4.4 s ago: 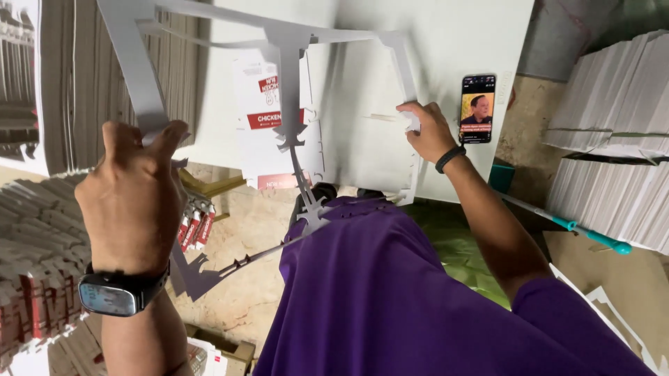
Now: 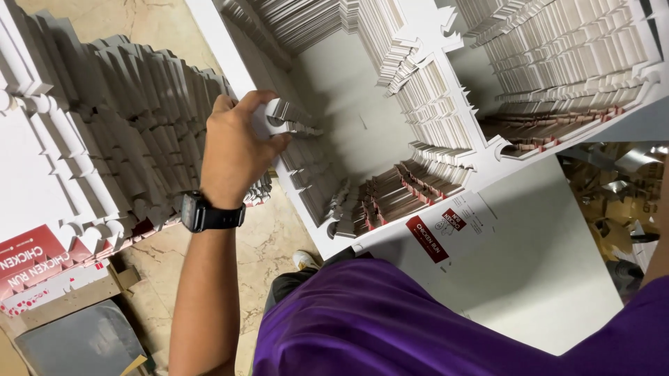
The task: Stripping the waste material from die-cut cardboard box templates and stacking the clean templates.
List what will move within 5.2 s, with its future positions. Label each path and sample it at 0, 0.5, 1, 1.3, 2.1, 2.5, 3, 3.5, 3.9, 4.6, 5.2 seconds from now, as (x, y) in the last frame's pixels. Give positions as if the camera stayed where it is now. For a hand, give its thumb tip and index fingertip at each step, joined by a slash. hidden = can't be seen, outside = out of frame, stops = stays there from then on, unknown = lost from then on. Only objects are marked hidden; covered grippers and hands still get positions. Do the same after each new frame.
white die-cut cardboard waste frame: (437, 54) (432, 54) (428, 47) (425, 39) (424, 42) (422, 46) (422, 46) (420, 41) (417, 40) (416, 46) (408, 51)
left hand: (284, 140)/(272, 97) (301, 137)/(278, 99) (334, 85)/outside outside outside outside outside outside outside outside outside

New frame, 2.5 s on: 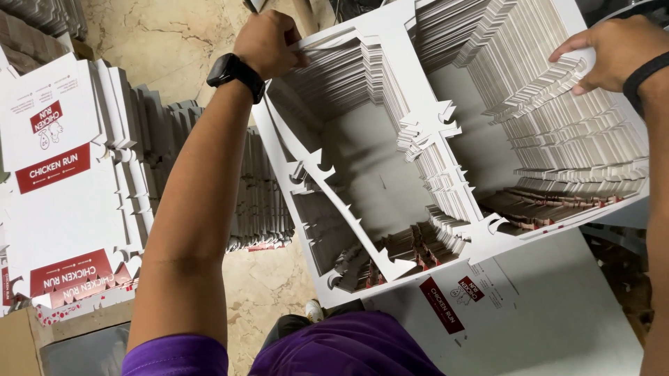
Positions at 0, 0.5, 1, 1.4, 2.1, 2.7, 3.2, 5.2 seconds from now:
left hand: (308, 66)/(291, 51) (316, 45)/(295, 39) (310, 21)/(298, 24) (308, 14)/(298, 13) (359, 58)/(342, 24) (352, 44)/(343, 23) (355, 43)/(346, 34) unknown
right hand: (575, 96)/(558, 61) (572, 93)/(558, 59) (573, 96)/(559, 59) (571, 97)/(558, 62) (571, 97)/(557, 61) (568, 95)/(555, 63) (575, 94)/(560, 64) (427, 142)/(418, 132)

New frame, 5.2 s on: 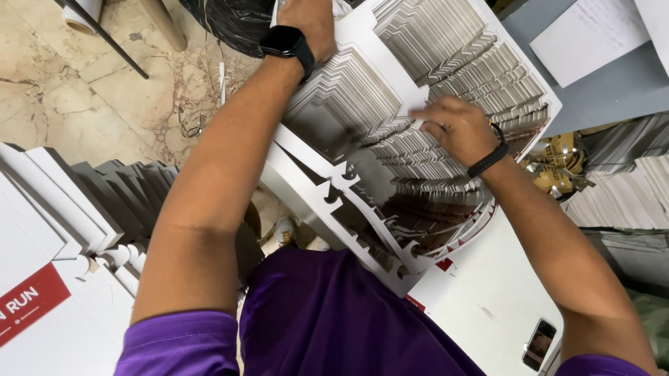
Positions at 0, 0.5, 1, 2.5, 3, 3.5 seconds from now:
right hand: (417, 126)/(409, 120) (421, 127)/(422, 129) (353, 208)/(372, 161) (437, 161)/(431, 160) (465, 163)/(468, 157) (458, 159)/(465, 158)

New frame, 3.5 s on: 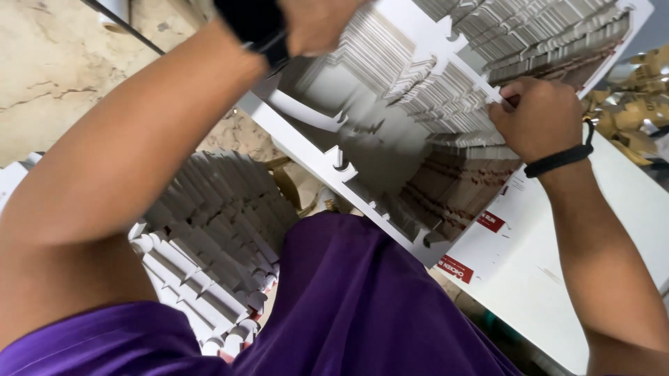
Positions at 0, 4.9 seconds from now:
left hand: (274, 21)/(252, 16) (283, 106)/(254, 88)
right hand: (495, 104)/(504, 101) (374, 136)/(363, 135)

